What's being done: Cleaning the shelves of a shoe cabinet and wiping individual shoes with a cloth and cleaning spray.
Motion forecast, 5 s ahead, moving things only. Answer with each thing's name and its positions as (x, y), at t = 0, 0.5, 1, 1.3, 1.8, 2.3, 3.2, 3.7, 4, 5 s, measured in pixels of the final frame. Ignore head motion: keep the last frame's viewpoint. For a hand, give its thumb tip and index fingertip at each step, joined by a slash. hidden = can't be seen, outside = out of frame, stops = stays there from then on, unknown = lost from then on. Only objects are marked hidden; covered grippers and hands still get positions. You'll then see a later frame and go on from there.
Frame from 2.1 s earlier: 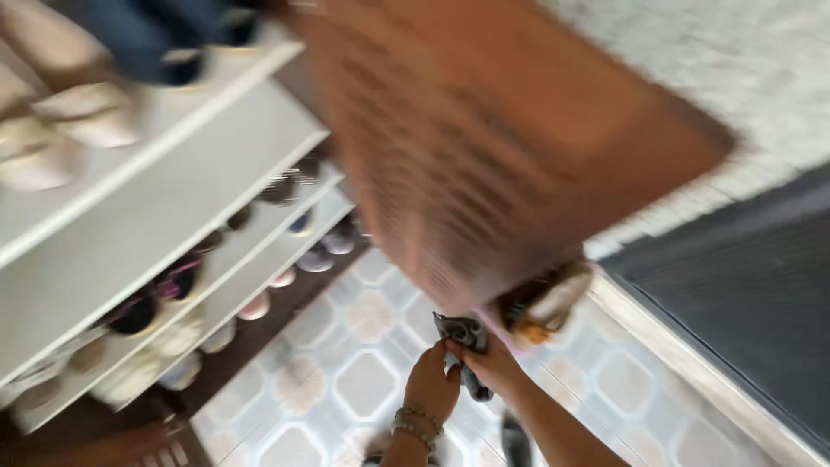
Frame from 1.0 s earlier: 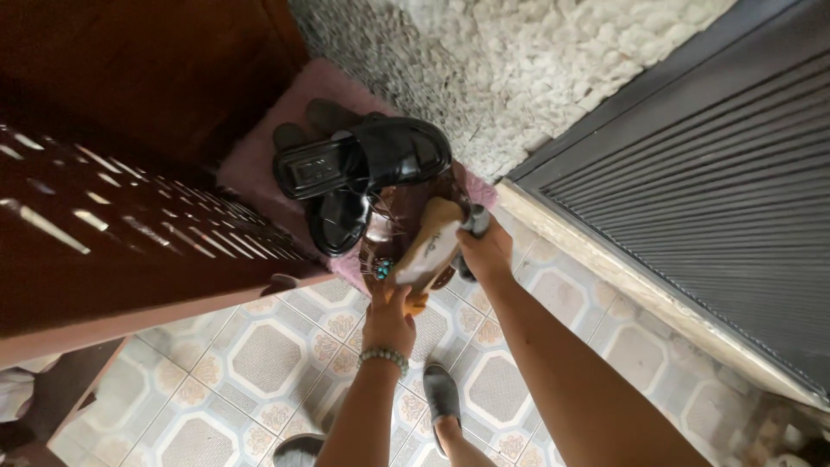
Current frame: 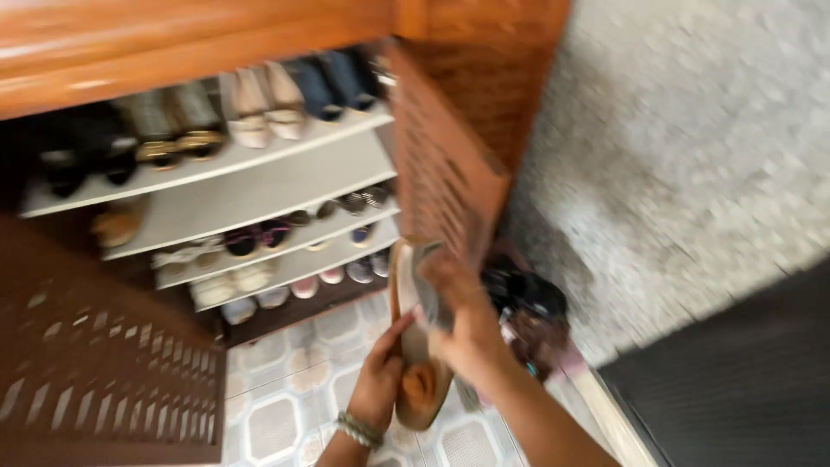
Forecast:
gray cloth: (432, 288) (254, 201) (156, 205) (93, 95) (29, 207) (81, 78) (98, 128) (2, 141) (105, 141) (83, 150)
tan block-heel shoe with orange bow: (418, 340) (293, 298) (176, 211) (181, 218) (120, 183) (109, 179) (57, 160) (13, 169) (0, 195) outside
left hand: (398, 362)/(409, 320) (271, 311)/(280, 264) (162, 238)/(172, 201) (141, 250)/(158, 194) (102, 221)/(114, 190) (80, 218)/(80, 165) (29, 177)/(43, 145) outside/(17, 143) outside/(6, 166) outside
right hand: (423, 311)/(432, 276) (270, 241)/(228, 204) (165, 258)/(119, 213) (80, 119)/(78, 75) (40, 241)/outside (54, 31)/(57, 27) (88, 78)/(83, 111) outside (67, 161)/(55, 138) (82, 161)/(68, 138)

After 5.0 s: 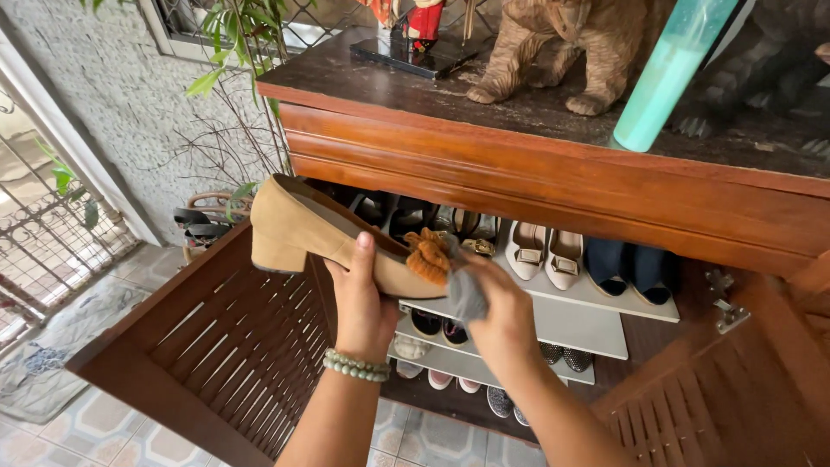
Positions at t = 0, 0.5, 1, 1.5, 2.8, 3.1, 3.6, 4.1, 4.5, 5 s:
gray cloth: (463, 285) (476, 283) (497, 273) (507, 307) (443, 313) (417, 233) (406, 219) (400, 215) (441, 216) (474, 223)
tan block-heel shoe with orange bow: (348, 244) (338, 248) (337, 250) (378, 260) (407, 285) (412, 297) (400, 302) (393, 292) (388, 282) (398, 283)
left hand: (366, 239)/(344, 220) (354, 233)/(320, 229) (338, 228)/(332, 231) (366, 239)/(374, 234) (425, 307)/(399, 257) (435, 314)/(398, 256) (421, 317)/(387, 256) (408, 314)/(382, 242) (394, 320)/(376, 250) (403, 325)/(398, 262)
right hand: (456, 293)/(459, 271) (472, 309)/(455, 274) (482, 299)/(480, 266) (483, 307)/(487, 287) (446, 301)/(424, 285) (426, 240)/(409, 209) (408, 245)/(380, 212) (421, 239)/(389, 186) (421, 230)/(409, 210) (462, 214)/(448, 205)

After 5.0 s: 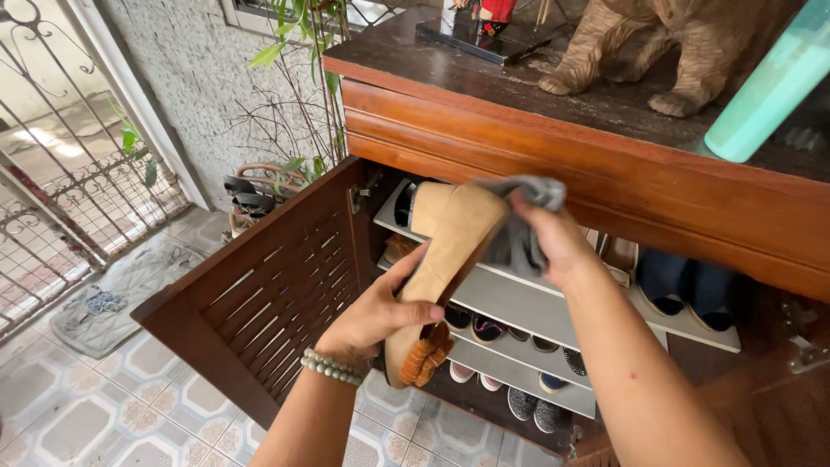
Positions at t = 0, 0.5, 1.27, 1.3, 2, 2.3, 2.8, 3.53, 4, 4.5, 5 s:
gray cloth: (523, 221) (571, 220) (462, 320) (469, 326) (453, 325) (492, 288) (485, 272) (451, 397) (449, 397) (437, 338) (437, 320)
tan block-heel shoe with orange bow: (438, 275) (451, 308) (388, 254) (386, 255) (393, 234) (401, 251) (409, 253) (394, 315) (422, 330) (434, 293) (433, 282)
left hand: (441, 319)/(439, 253) (422, 292)/(449, 275) (361, 238)/(399, 236) (359, 238)/(396, 236) (381, 228)/(403, 222) (383, 237)/(399, 225) (380, 238)/(412, 235) (363, 301)/(402, 296) (393, 330)/(416, 334) (409, 326)/(412, 321) (408, 309)/(403, 290)
right hand: (511, 210)/(496, 199) (566, 206)/(536, 205) (462, 308)/(453, 300) (468, 307)/(459, 302) (459, 332)/(453, 296) (485, 308)/(477, 275) (475, 298)/(456, 269) (435, 374)/(435, 361) (440, 372)/(441, 376) (440, 317)/(435, 318) (435, 298)/(438, 302)

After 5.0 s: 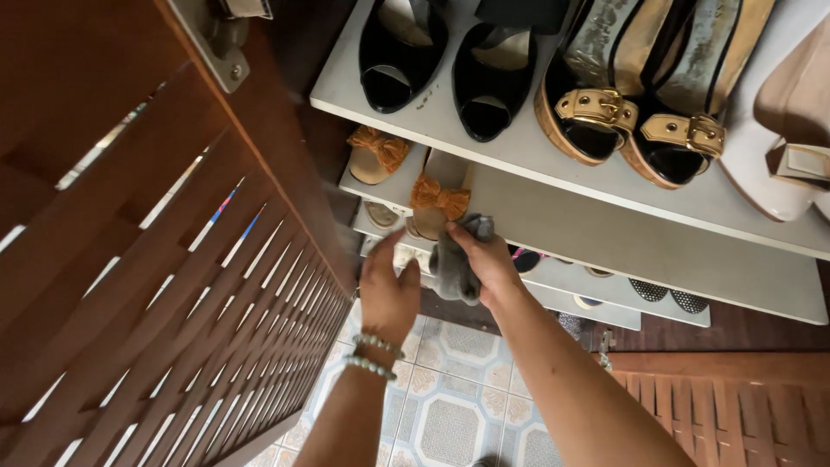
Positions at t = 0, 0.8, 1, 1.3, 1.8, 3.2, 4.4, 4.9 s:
gray cloth: (458, 263) (447, 198) (447, 197) (482, 252) outside outside outside outside
tan block-heel shoe with orange bow: (440, 195) (425, 176) (426, 176) (443, 179) stops
left hand: (410, 258)/(397, 225) (399, 174)/(409, 145) (392, 182)/(404, 141) (400, 231)/(410, 170) (592, 436)/(600, 395) outside outside outside
right hand: (451, 228)/(454, 231) (433, 209)/(446, 153) (435, 209)/(448, 151) (465, 259)/(506, 206) outside/(673, 454) outside outside outside

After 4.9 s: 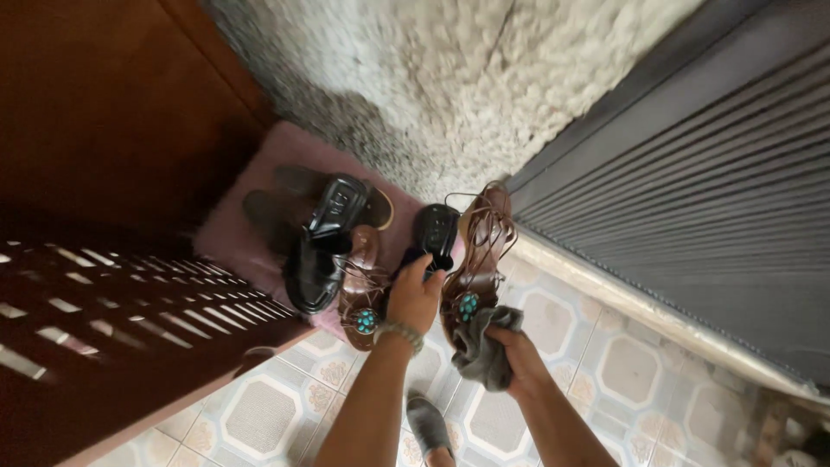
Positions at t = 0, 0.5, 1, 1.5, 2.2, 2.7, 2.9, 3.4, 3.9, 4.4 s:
gray cloth: (485, 346) (470, 451) outside hidden hidden hidden hidden hidden hidden hidden
brown wedge sandal with turquoise beads: (477, 266) outside hidden hidden hidden hidden hidden hidden hidden hidden
left hand: (437, 275)/(426, 256) (326, 465)/(340, 346) unknown
right hand: (487, 327)/(474, 321) (457, 459)/(424, 405) unknown

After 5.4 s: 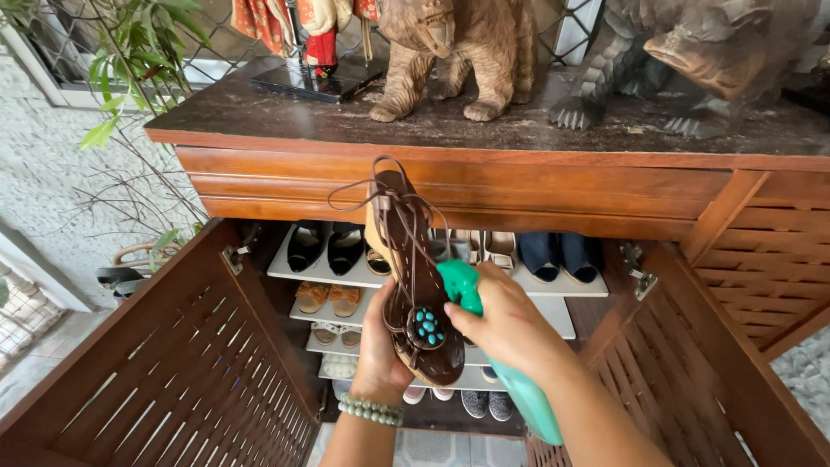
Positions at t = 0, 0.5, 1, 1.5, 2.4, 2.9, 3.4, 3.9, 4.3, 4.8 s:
gray cloth: (437, 250) (396, 262) (356, 273) (339, 278) (435, 256) (432, 271) (420, 264) (435, 290) hidden hidden
brown wedge sandal with turquoise beads: (411, 279) (414, 282) (398, 269) (388, 273) (399, 287) (389, 283) (374, 283) (383, 283) (381, 282) (377, 282)
green spray bottle: (503, 353) (495, 307) (491, 286) (487, 322) (512, 277) (505, 306) (500, 339) (482, 295) (475, 324) (466, 332)
left hand: (388, 280)/(424, 272) (392, 284)/(426, 277) (377, 278)/(394, 265) (363, 283)/(372, 267) (373, 288)/(397, 277) (367, 285)/(403, 281) (354, 282)/(396, 277) (363, 284)/(405, 277) (359, 283)/(394, 276) (354, 285)/(385, 271)
right hand: (447, 310)/(455, 289) (446, 261)/(452, 236) (438, 236)/(454, 224) (429, 274)/(447, 259) (454, 231)/(454, 216) (445, 262)/(445, 244) (440, 299)/(434, 267) (418, 253)/(421, 227) (413, 288)/(422, 264) (405, 293)/(418, 276)

